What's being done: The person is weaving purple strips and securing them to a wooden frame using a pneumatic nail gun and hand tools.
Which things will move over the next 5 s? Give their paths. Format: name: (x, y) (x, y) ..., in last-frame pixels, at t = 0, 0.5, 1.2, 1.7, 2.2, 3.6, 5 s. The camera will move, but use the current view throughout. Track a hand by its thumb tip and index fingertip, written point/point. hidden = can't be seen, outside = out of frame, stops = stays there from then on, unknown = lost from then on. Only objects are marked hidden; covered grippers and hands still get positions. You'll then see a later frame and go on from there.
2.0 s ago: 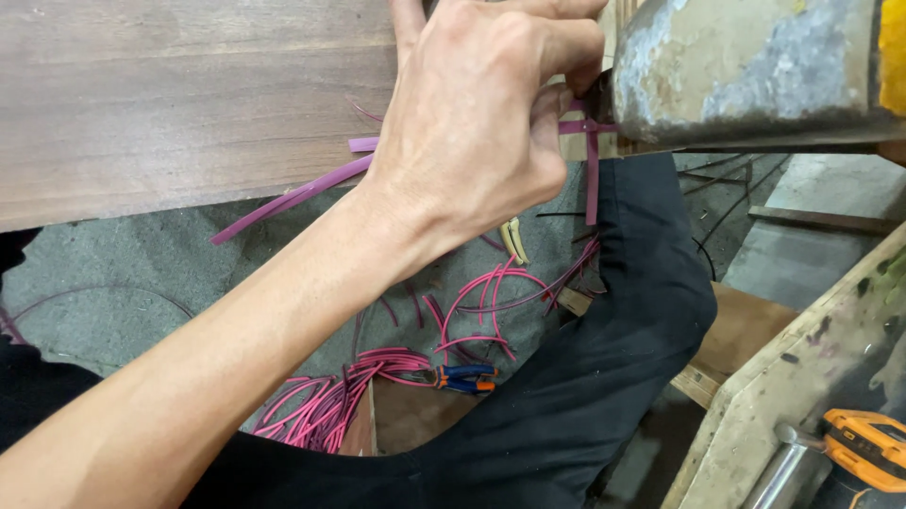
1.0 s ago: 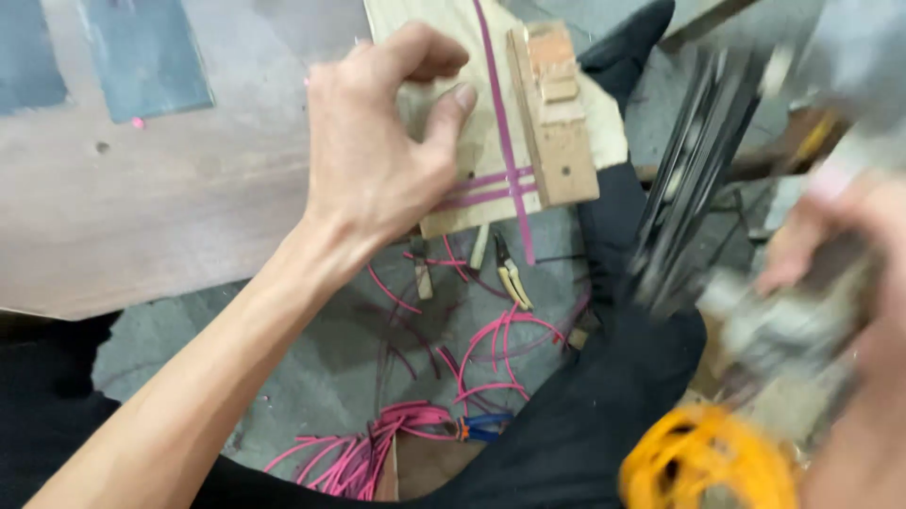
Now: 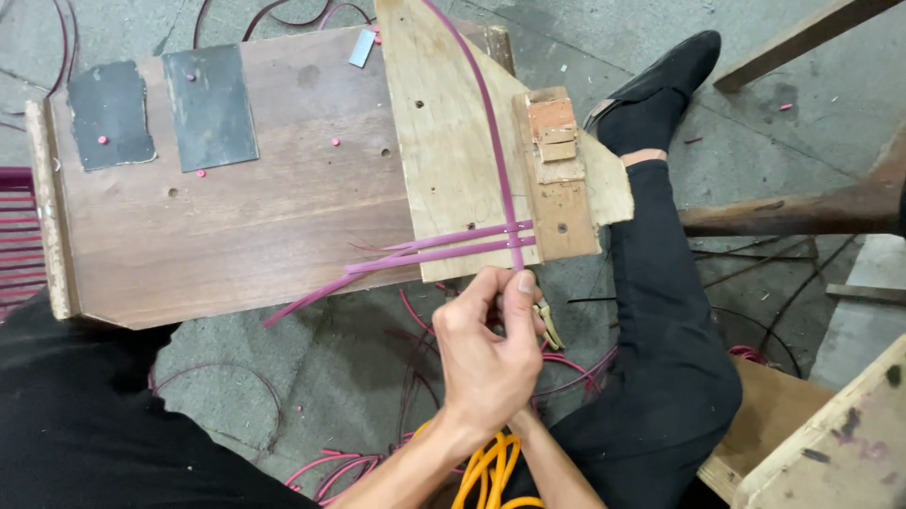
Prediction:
long purple strip: (497, 148) (493, 153) (488, 153) hidden hidden (509, 132) (520, 127)
knife with pale wrapped handle: (437, 290) (437, 290) (437, 290) (437, 290) hidden (644, 288) (600, 288)
left hand: (525, 275)/(531, 300) (491, 292)/(493, 307) (486, 94)/(478, 102) unknown
right hand: (473, 337)/(456, 327) (554, 286)/(520, 301) (514, 302)/(492, 327) (579, 259)/(566, 263) (455, 307)/(463, 301) (633, 315)/(662, 263) (628, 326)/(634, 276)

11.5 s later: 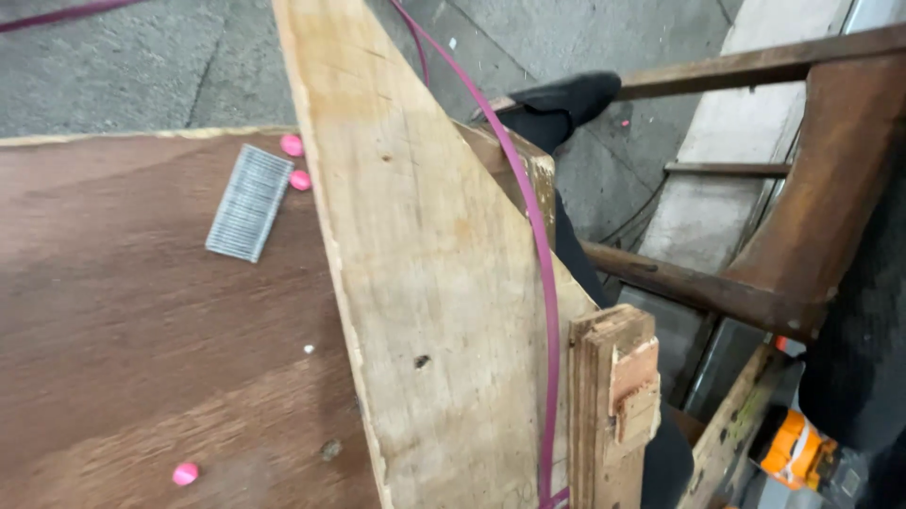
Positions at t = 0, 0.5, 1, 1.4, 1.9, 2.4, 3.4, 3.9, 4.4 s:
long purple strip: hidden hidden (510, 286) outside outside outside outside outside (602, 486)

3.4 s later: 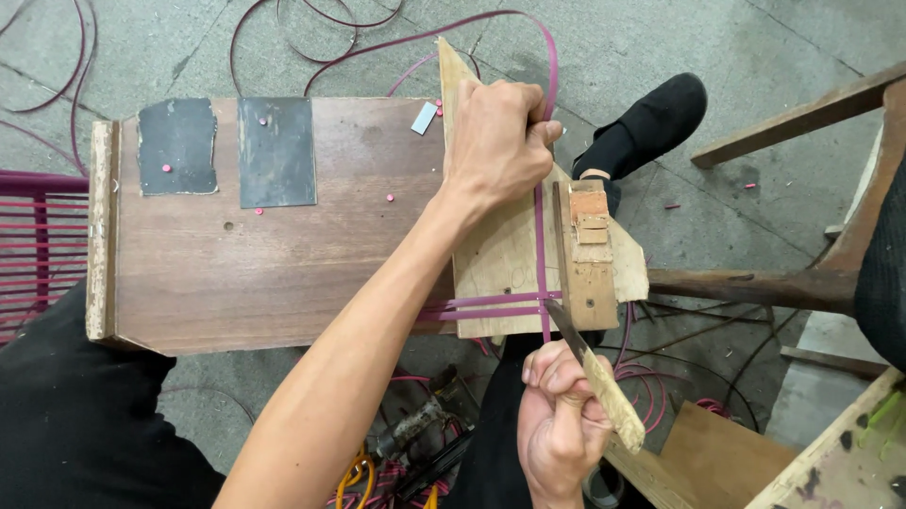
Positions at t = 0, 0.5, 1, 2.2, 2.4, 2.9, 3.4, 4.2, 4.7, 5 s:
long purple strip: (539, 212) (539, 212) (538, 216) (535, 206) (534, 206) (531, 206) (538, 201) (547, 197) (562, 199) (558, 201)
knife with pale wrapped handle: (590, 362) (590, 362) (590, 362) (590, 362) (594, 357) (592, 366) (677, 451) (713, 398) (662, 383) (649, 363)
left hand: (555, 128)/(532, 136) (547, 128)/(531, 138) (549, 130)/(531, 136) (545, 123)/(525, 131) (541, 116)/(528, 124) (541, 122)/(523, 124) (554, 117)/(533, 125) (579, 359)/(559, 368) (564, 349)/(572, 365) (567, 349)/(575, 365)
right hand: (583, 374)/(556, 387) (585, 405)/(556, 419) (605, 486)/(573, 487) (587, 432)/(606, 384) (569, 369)/(562, 342) (577, 369)/(589, 335) (707, 454)/(653, 469) (751, 424)/(712, 392) (695, 402)/(663, 373) (675, 376)/(652, 349)

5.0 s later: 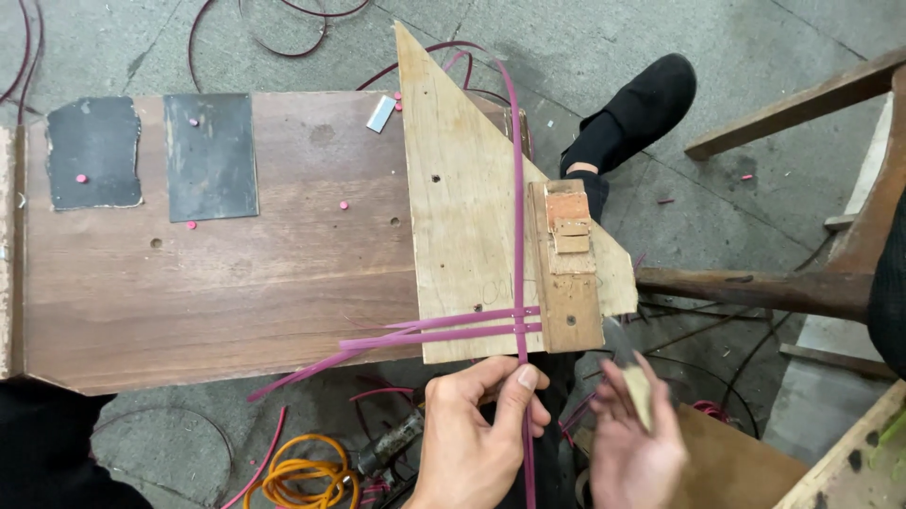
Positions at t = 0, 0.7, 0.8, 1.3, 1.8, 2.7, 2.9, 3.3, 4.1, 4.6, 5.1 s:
long purple strip: (520, 205) (525, 223) (525, 223) (527, 236) (530, 232) (498, 170) (513, 158) (473, 207) (348, 359) (284, 369) (265, 368)
knife with pale wrapped handle: (633, 372) (594, 390) (599, 383) hidden hidden hidden hidden (559, 383) stops
yellow-handled cutters: hidden hidden hidden hidden hidden (517, 371) (512, 366) (500, 354) (481, 475) (491, 489) (506, 466)
left hand: (531, 369)/(542, 385) (494, 362)/(495, 313) (497, 364)/(517, 292) (524, 269)/(501, 230) (538, 267)/(510, 246) outside outside/(509, 23) outside (399, 359)/(452, 354) (347, 368)/(381, 343) (381, 384)/(405, 348)
right hand: (662, 386)/(638, 355) (603, 390)/(596, 381) (622, 397)/(617, 383) (601, 381)/(589, 391) (561, 395)/(550, 394) (536, 312)/(539, 309) (503, 314)/(518, 297) (485, 349)/(518, 341) (483, 495)/(469, 433) outside/(478, 429) (483, 499)/(479, 428)

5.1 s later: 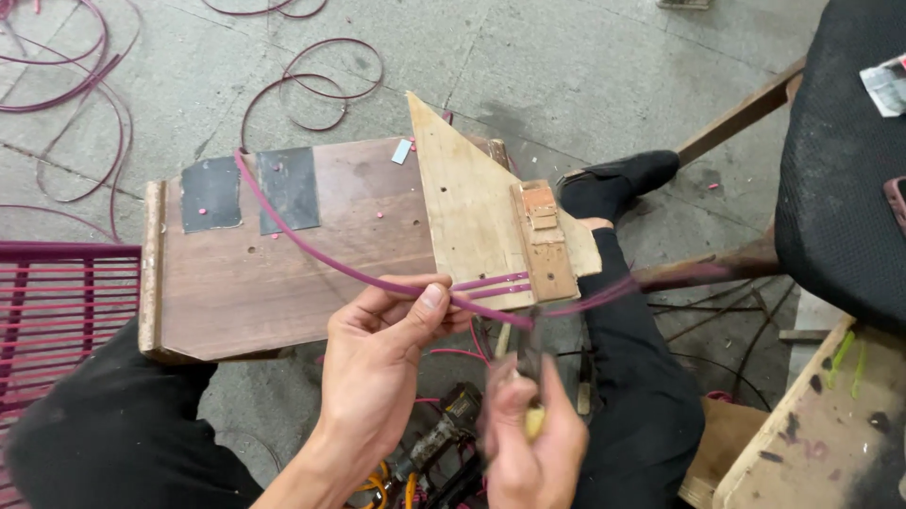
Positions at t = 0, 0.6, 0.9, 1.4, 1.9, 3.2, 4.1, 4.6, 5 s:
pneumatic nail gun: (439, 438) (439, 438) (439, 438) (439, 438) (439, 438) (457, 445) (457, 443) (460, 448) (455, 347)
long purple strip: (368, 280) (427, 171) (420, 174) (446, 167) (492, 182) (497, 171) (500, 191) (512, 188) (512, 196)
yellow-handled cutters: (527, 385) (555, 351) (547, 361) (539, 369) hidden hidden hidden hidden hidden
left hand: (433, 293)/(445, 278) (450, 204)/(457, 205) (454, 234)/(453, 212) (472, 218)/(469, 204) (498, 231)/(493, 225) (506, 214)/(501, 209) (511, 245)/(486, 247) (516, 246)/(504, 248) (514, 266)/(496, 267)
right hand: (509, 387)/(503, 360) (539, 352)/(558, 356) (528, 365)/(553, 364) (539, 384)/(591, 392) (548, 398)/(608, 402) (405, 453)/(453, 434) (407, 441)/(446, 429) (406, 438)/(442, 428) (556, 330)/(545, 315)

